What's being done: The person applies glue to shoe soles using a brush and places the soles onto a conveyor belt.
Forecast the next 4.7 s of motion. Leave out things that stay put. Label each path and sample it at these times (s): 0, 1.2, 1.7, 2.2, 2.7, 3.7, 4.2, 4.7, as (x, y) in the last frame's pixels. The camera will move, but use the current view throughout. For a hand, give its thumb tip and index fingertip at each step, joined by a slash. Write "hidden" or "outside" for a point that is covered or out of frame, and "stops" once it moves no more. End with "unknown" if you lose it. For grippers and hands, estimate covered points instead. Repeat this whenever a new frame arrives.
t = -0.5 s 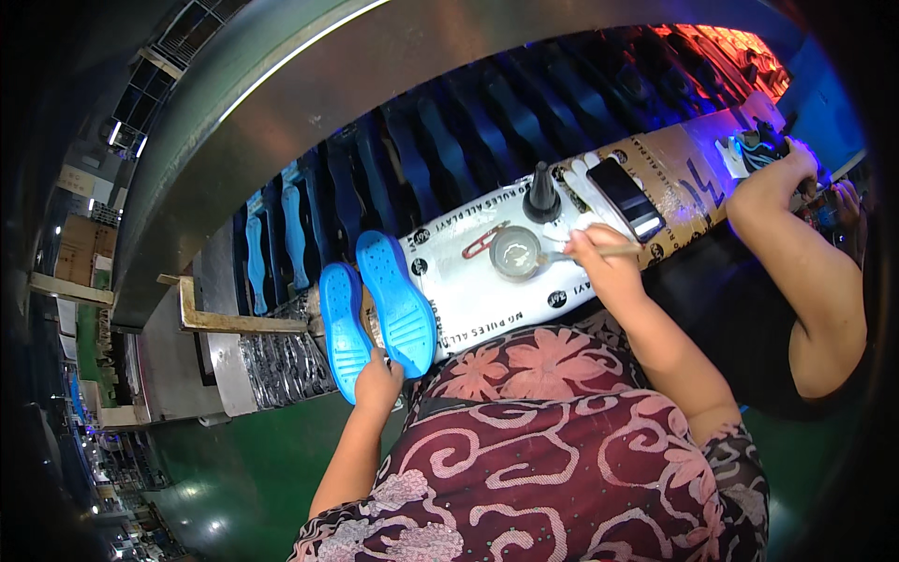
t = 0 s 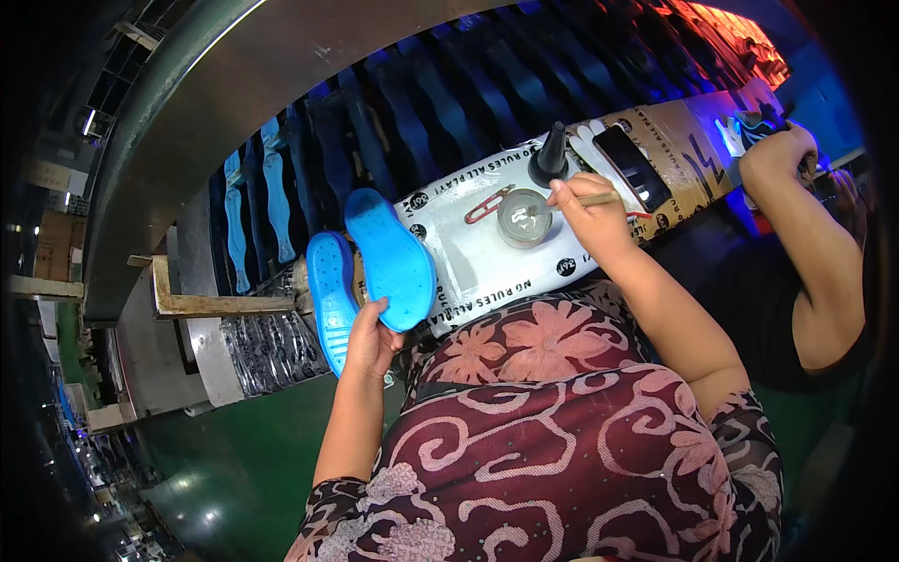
blue shoe sole: (389, 260) (323, 195) (313, 200) (293, 212) (283, 222) hidden hidden hidden
blue shoe sole: (332, 299) (332, 299) (332, 299) (332, 299) (332, 299) (332, 303) (332, 303) (353, 297)
wooden-handled glue brush: (576, 202) (547, 279) (547, 276) (543, 287) (542, 291) (676, 246) (634, 245) (613, 253)
left hand: (382, 300)/(395, 302) (436, 288)/(399, 257) (438, 292)/(399, 260) (449, 292)/(422, 266) (450, 291)/(432, 273) unknown
right hand: (549, 193)/(557, 207) (519, 267)/(531, 278) (513, 267)/(529, 273) (507, 279)/(525, 283) (507, 280)/(525, 283) (665, 223)/(656, 243) (621, 228)/(611, 248) (602, 230)/(594, 254)

